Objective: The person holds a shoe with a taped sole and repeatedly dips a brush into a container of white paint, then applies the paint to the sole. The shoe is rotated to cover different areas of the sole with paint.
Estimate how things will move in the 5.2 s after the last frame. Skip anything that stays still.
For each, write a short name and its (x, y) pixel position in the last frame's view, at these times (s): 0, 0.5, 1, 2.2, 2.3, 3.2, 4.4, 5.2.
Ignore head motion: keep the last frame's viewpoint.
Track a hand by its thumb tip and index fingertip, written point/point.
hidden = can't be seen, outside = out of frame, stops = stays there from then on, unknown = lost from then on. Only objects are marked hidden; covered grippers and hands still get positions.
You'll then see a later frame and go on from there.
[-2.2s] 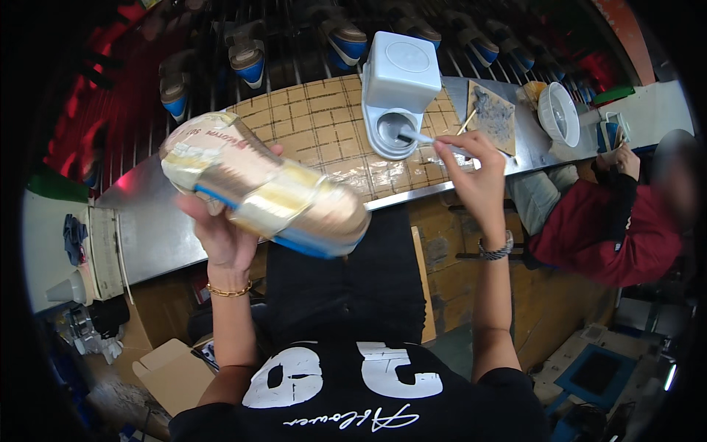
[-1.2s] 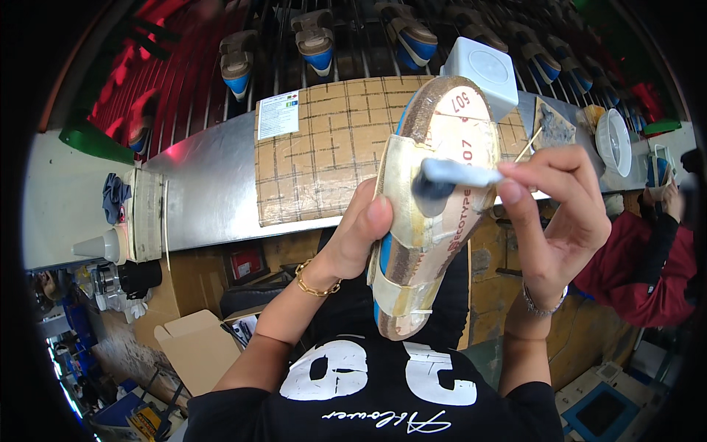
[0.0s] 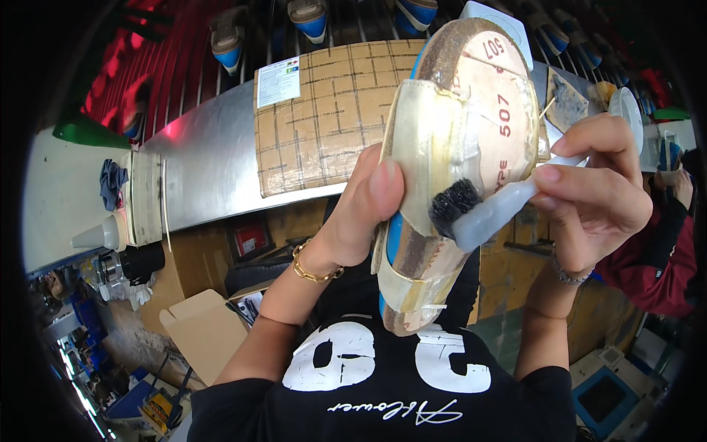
white-handled brush with black bristles: (503, 204) (484, 100) (471, 122) (473, 221) (476, 235) (461, 198) (457, 270) (406, 87)
gold-strap sandal on blue last: (453, 171) (427, 175) (416, 166) (408, 170) (409, 175) (338, 132) (400, 160) (360, 152)
left hand: (374, 155)/(472, 134) (290, 99)/(427, 70) (305, 87)/(420, 74) (290, 89)/(409, 74) (285, 90)/(406, 72) (197, 123)/(280, 45) (302, 53)/(411, 44) (270, 101)/(350, 85)
right hand: (522, 197)/(538, 167) (514, 135)/(514, 110) (503, 142)/(507, 116) (499, 224)/(501, 191) (498, 237)/(501, 204) (482, 202)/(483, 180) (471, 248)/(472, 228) (457, 97)/(445, 76)

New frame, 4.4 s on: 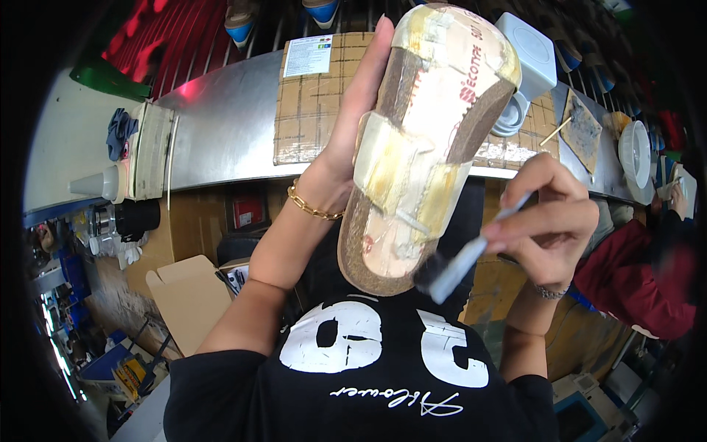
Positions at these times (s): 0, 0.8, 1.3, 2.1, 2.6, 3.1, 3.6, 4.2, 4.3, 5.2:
white-handled brush with black bristles: (470, 254) (441, 77) (518, 128) (524, 134) (524, 119) (522, 131) (580, 119) (558, 135) (559, 135) (535, 201)
gold-strap sandal on blue last: (425, 144) (383, 134) (183, 43) (164, 62) stops
gold-strap sandal on blue last: (241, 20) (241, 20) (241, 20) (207, 33) (270, 61) (314, 71) (433, 166) (476, 183) (477, 182) (471, 179)
left hand: (351, 26)/(454, 39) (305, 67)/(383, 68) (155, 49)/(174, 40) (238, 22)/(231, 5) (211, 54)/(266, 42) (217, 126)/(265, 61) (447, 168)/(400, 85) (437, 170)/(455, 125) (438, 170)/(457, 127) (445, 179)/(452, 115)
right hand: (484, 236)/(490, 215) (487, 96)/(480, 74) (524, 140)/(527, 130) (530, 145)/(523, 134) (536, 134)/(537, 122) (532, 136)/(533, 132) (587, 137)/(603, 121) (577, 150)/(596, 129) (576, 152)/(595, 131) (560, 202)/(572, 173)

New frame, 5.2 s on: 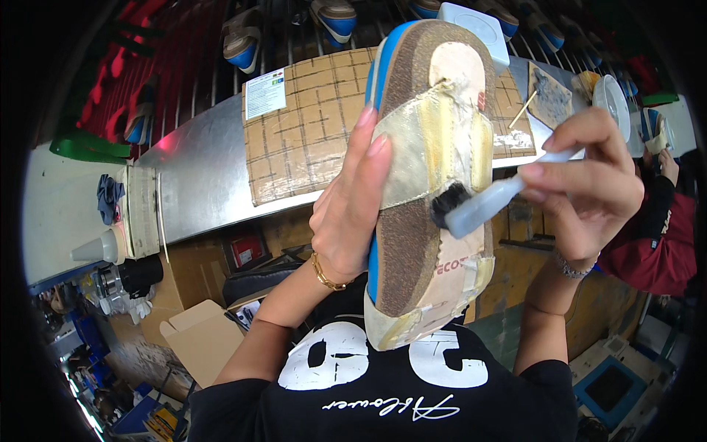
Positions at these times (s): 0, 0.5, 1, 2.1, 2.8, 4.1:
white-handled brush with black bristles: (499, 194) (474, 139) (478, 190) (445, 207) (435, 233) (433, 244)
gold-strap sandal on blue last: (431, 186) (404, 159) (397, 157) (372, 144) (372, 146) (345, 159)
left hand: (411, 190)/(391, 130) (407, 159)/(323, 94) (404, 149)/(309, 90) (386, 107)/(284, 57) (365, 110)/(298, 58) (354, 118)/(321, 70)
right hand: (529, 188)/(532, 156) (499, 160)/(510, 130) (489, 192)/(498, 164) (459, 211)/(467, 182) (454, 245)/(456, 203) (448, 225)/(449, 209)

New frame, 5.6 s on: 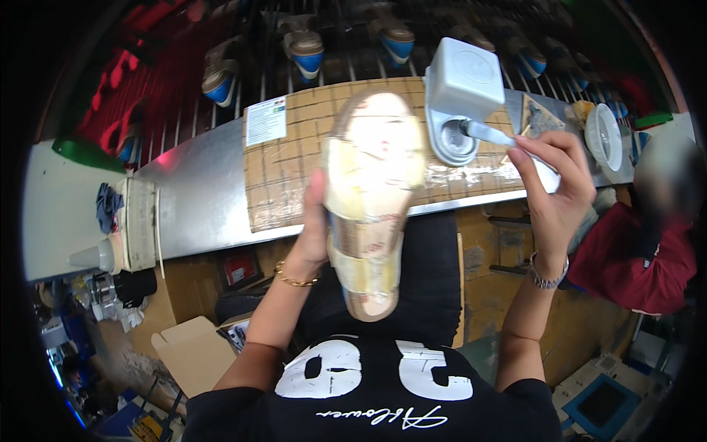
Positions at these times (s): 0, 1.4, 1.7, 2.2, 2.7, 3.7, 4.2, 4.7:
white-handled brush with black bristles: (499, 138) (461, 213) (453, 231) (432, 186) (420, 169) (424, 246) (432, 283) (429, 300)
gold-strap sandal on blue last: (372, 204) (413, 213) (410, 218) (373, 212) (376, 209) (354, 210) (339, 212) (307, 204)
left hand: (297, 166)/(369, 156) (327, 212)/(426, 163) (322, 176)/(426, 152) (280, 145)/(375, 115) (280, 144)/(385, 118) (234, 146)/(364, 108) (217, 152)/(336, 102) (190, 168)/(263, 91)
right hand: (513, 152)/(519, 134) (479, 214)/(490, 190) (473, 229)/(481, 206) (451, 189)/(453, 167) (442, 185)/(449, 162) (449, 251)/(442, 219) (455, 283)/(451, 250) (446, 295)/(449, 285)

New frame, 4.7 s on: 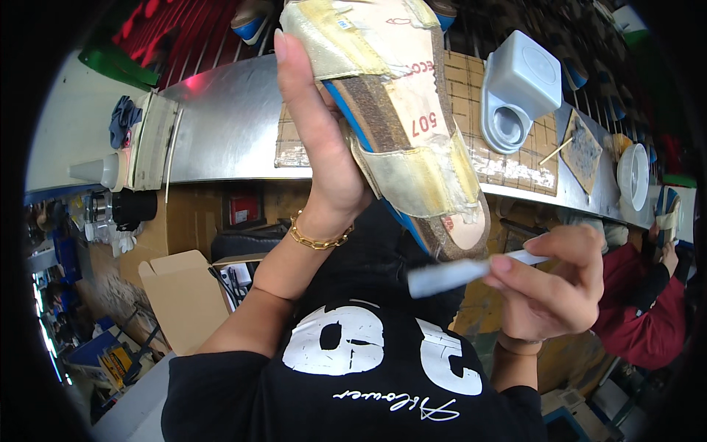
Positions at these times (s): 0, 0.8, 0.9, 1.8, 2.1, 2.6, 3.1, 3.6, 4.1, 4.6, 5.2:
white-handled brush with black bristles: (470, 271) (461, 283) (473, 298) (470, 123) (418, 129) (527, 140) (523, 155) (558, 171) (526, 142) (524, 145) (522, 151)
gold-strap sandal on blue last: (395, 119) (424, 141) (426, 144) (412, 135) (333, 131) (177, 31) (175, 46) stops
gold-strap sandal on blue last: (251, 19) (251, 19) (251, 19) (251, 19) (251, 19) (251, 19) (251, 19) (219, 30) (260, 76) (320, 104) (391, 161)
left hand: (249, 57)/(348, 12) (331, 12)/(444, 28) (333, 11)/(448, 27) (348, 26)/(436, 45) (263, 73)/(338, 69) (157, 34)/(176, 26) (165, 47)/(181, 46) (231, 19)/(219, 21) (200, 75)/(250, 39) (363, 103)/(287, 37) (417, 156)/(350, 77)
right hand: (482, 272)/(500, 258) (476, 274)/(483, 262) (489, 282)/(498, 275) (498, 126)/(501, 108) (437, 134)/(439, 118) (527, 148)/(524, 145) (521, 161)/(521, 154) (560, 180)/(544, 171) (536, 153)/(539, 142) (533, 152)/(534, 145) (530, 155)/(526, 153)

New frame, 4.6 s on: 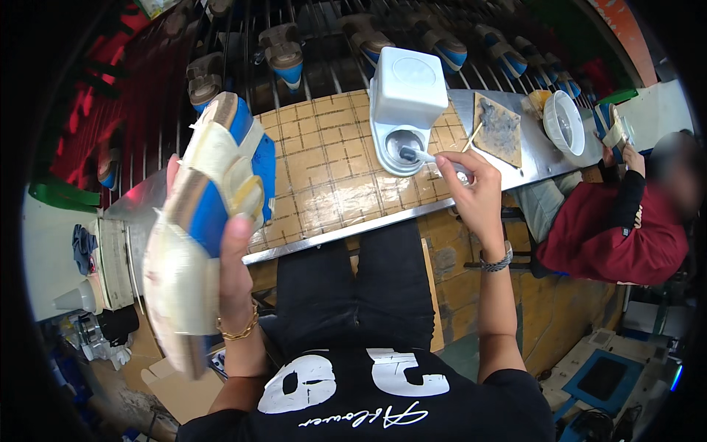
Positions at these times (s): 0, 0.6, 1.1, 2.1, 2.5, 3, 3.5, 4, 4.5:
white-handled brush with black bristles: (431, 158) (433, 163) (466, 153) (429, 166) (427, 199) (412, 195) (403, 198) (406, 265) (401, 238)
gold-strap sandal on blue last: (208, 227) (292, 241) (353, 234) (366, 241) (367, 238) (353, 220) (337, 222) (325, 225) (330, 232)
left hand: (238, 212)/(172, 165) (320, 222)/(233, 180) (356, 221)/(294, 181) (343, 232)/(329, 201) (335, 235)/(323, 201) (355, 234)/(262, 168) (341, 222)/(269, 184) (307, 205)/(256, 167) (322, 186)/(240, 153)
right hand: (441, 161)/(442, 153) (441, 164)/(439, 163) (475, 169)/(484, 147) (463, 174)/(465, 148) (455, 203)/(456, 178) (431, 205)/(439, 174) (428, 208)/(433, 185) (421, 262)/(424, 242) (424, 228)/(426, 212)

